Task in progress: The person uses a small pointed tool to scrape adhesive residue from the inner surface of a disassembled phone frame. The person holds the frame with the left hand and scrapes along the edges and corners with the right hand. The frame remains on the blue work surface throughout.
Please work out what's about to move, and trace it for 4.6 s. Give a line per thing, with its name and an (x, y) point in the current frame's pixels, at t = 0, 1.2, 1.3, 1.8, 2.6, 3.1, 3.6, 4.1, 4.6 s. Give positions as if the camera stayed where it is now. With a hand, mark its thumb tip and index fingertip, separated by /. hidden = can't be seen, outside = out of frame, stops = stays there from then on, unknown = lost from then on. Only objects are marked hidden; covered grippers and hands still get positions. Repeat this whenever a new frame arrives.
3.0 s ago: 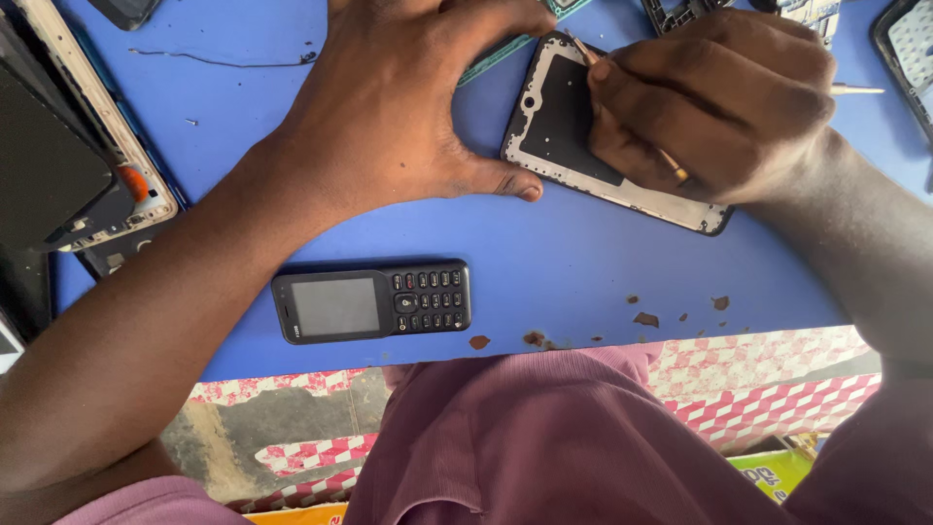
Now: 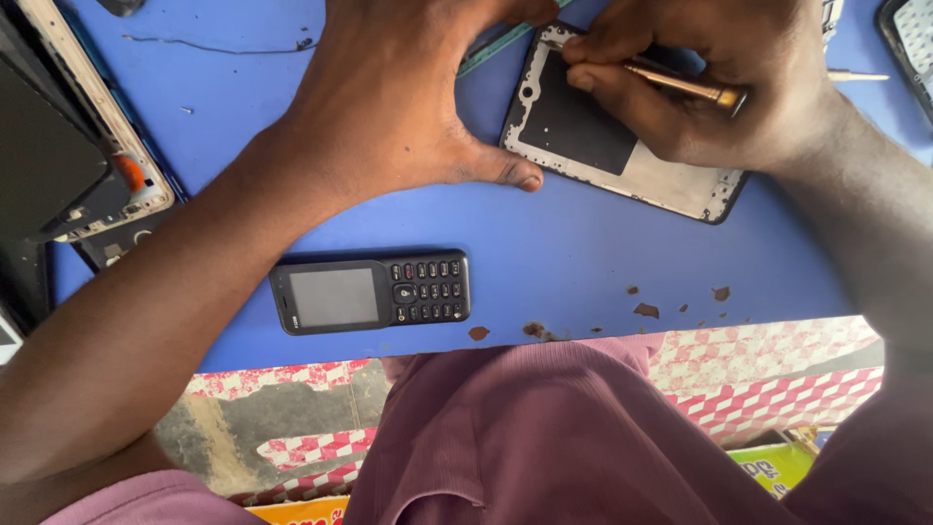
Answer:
gold precision screwdriver: (650, 74) (657, 73) (657, 70) (654, 74) (654, 75) (662, 69) (670, 63) (657, 71) (658, 72)
right hand: (605, 60)/(605, 54) (606, 73)/(604, 63) (606, 68)/(606, 62) (601, 77)/(605, 67) (603, 80)/(602, 73) (599, 68)/(600, 38) (594, 63)/(593, 44) (589, 67)/(593, 41) (586, 74)/(588, 51)

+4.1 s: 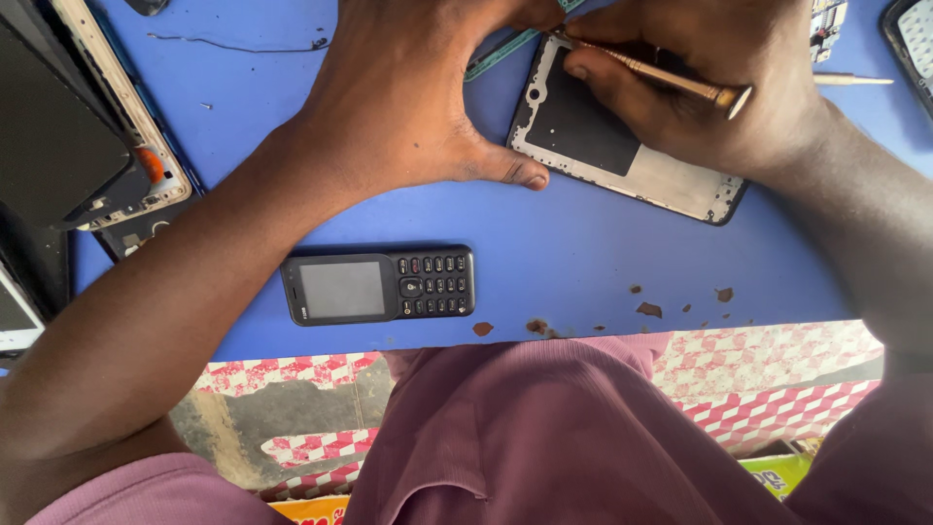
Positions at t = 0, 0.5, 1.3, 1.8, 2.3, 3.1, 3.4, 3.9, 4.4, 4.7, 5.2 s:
silver and black phone frame: (641, 127) (641, 128) (638, 128) (637, 127) (630, 147) (618, 180) (619, 181) (621, 182) (620, 181) stops
gold precision screwdriver: (655, 71) (655, 72) (656, 72) (655, 71) (637, 87) (662, 119) (633, 156) (628, 148) (626, 149) (624, 140) (617, 149)
right hand: (588, 68)/(592, 42) (585, 74)/(588, 52) (586, 70)/(587, 49) (585, 64)/(590, 48) (570, 73)/(582, 47) (581, 122)/(589, 98) (580, 155)/(581, 123) (564, 146)/(568, 130) (566, 145)/(573, 132) (563, 151)/(562, 134) (562, 143)/(558, 133)

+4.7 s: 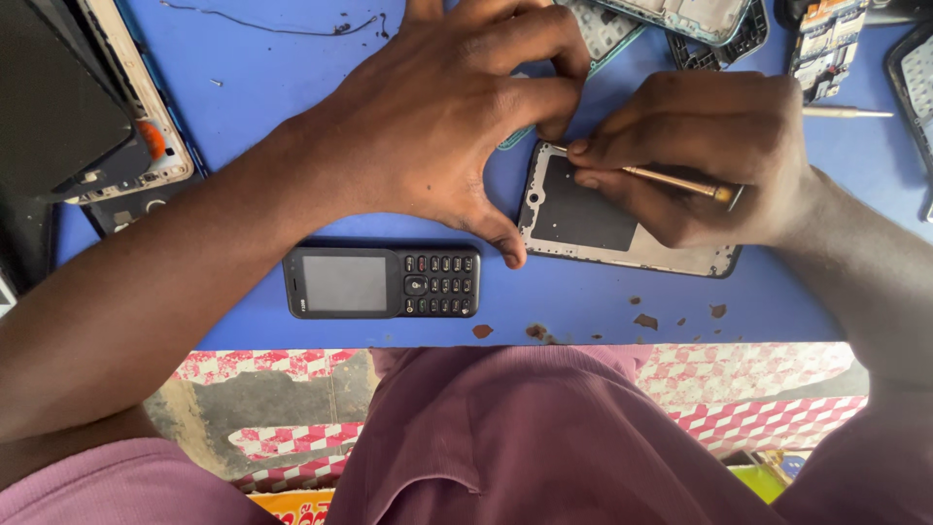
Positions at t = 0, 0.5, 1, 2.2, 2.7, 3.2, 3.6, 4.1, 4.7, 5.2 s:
silver and black phone frame: (637, 210) (634, 207) (641, 208) (635, 207) (636, 199) (645, 188) stops
gold precision screwdriver: (649, 174) (642, 181) (645, 183) (665, 170) (649, 207) (626, 208) (630, 196) (630, 195) (632, 190) (633, 188)
left hand: (508, 265)/(541, 135) (507, 260)/(535, 133) (513, 264)/(537, 125) (508, 261)/(529, 131) (511, 259)/(532, 124) (522, 245)/(515, 121) (524, 246)/(525, 112) (525, 245)/(527, 112) (522, 249)/(522, 117) (524, 244)/(522, 119)
right hand: (585, 177)/(589, 162) (586, 169)/(585, 161) (593, 175)/(587, 168) (603, 169)/(604, 155) (604, 182)/(618, 176) (589, 178)/(598, 167) (599, 169)/(609, 161) (592, 169)/(611, 166) (591, 167)/(607, 160) (584, 178)/(605, 167)

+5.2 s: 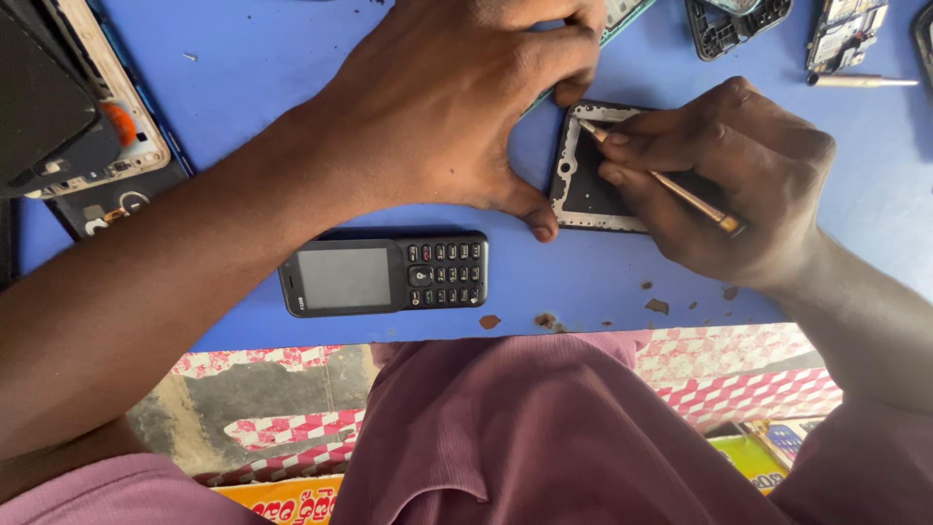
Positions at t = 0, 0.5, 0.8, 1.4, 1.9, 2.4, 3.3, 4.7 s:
gold precision screwdriver: (660, 176) (673, 178) (670, 188) (681, 179) (664, 180) (674, 176) (675, 176) (660, 193)
right hand: (606, 163)/(632, 153) (612, 169)/(631, 161) (608, 175)/(633, 171) (615, 169)/(634, 157) (609, 169)/(628, 160) (612, 167)/(629, 157) (611, 163)/(633, 155) (601, 176)/(630, 175)

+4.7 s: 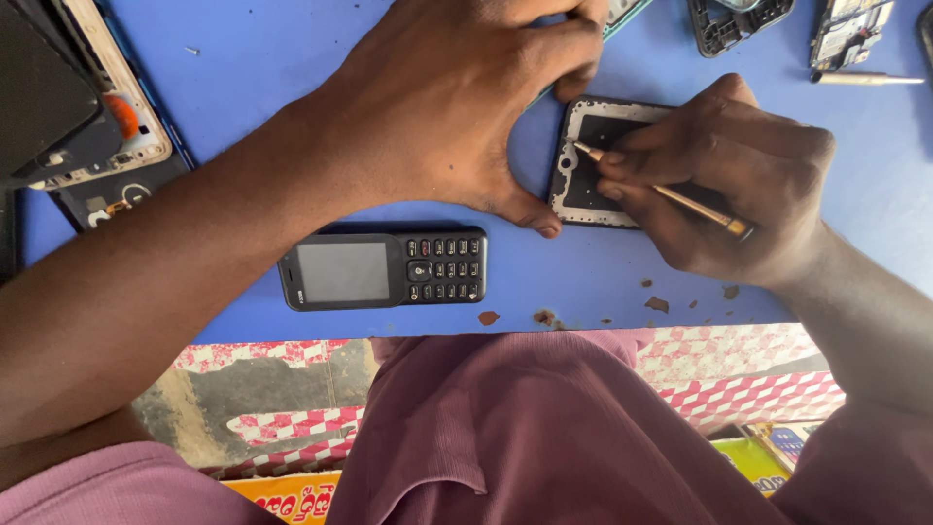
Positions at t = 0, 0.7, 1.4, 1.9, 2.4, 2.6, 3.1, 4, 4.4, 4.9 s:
gold precision screwdriver: (663, 190) (660, 171) (658, 173) (667, 172) (664, 174) (665, 178) (658, 174) (664, 179) (662, 183) (668, 174)
right hand: (603, 172)/(633, 172) (606, 160)/(632, 154) (603, 163)/(629, 154) (613, 161)/(634, 156) (610, 171)/(635, 167) (610, 170)/(630, 163) (607, 143)/(614, 107) (601, 155)/(610, 129) (596, 157)/(601, 127) (592, 156)/(604, 120)

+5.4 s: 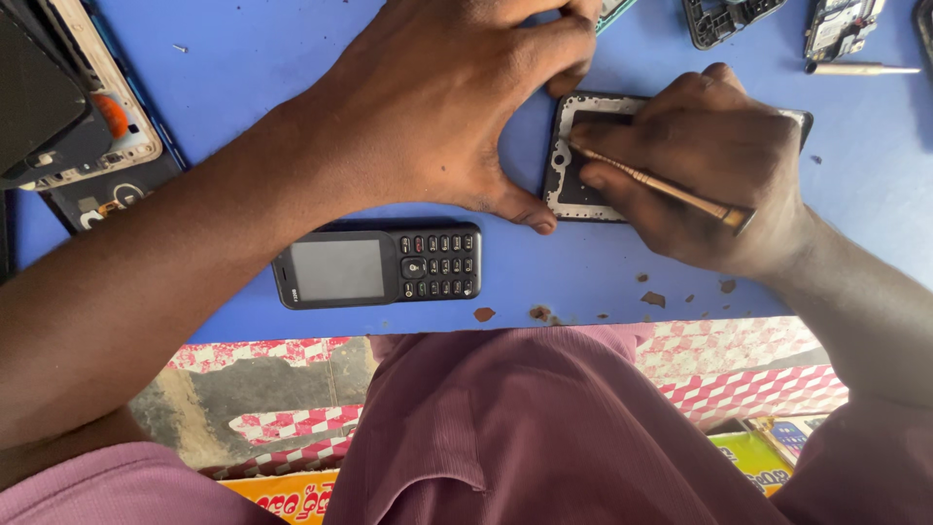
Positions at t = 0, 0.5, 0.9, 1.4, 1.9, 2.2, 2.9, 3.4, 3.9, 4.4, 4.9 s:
right hand: (578, 168)/(586, 132) (576, 170)/(582, 138) (573, 171)/(576, 142) (578, 169)/(581, 142) (575, 186)/(576, 155) (576, 168)/(586, 133) (570, 174)/(577, 141) (574, 180)/(575, 152) (571, 167)/(581, 130) (571, 170)/(583, 129) (566, 182)/(571, 150)

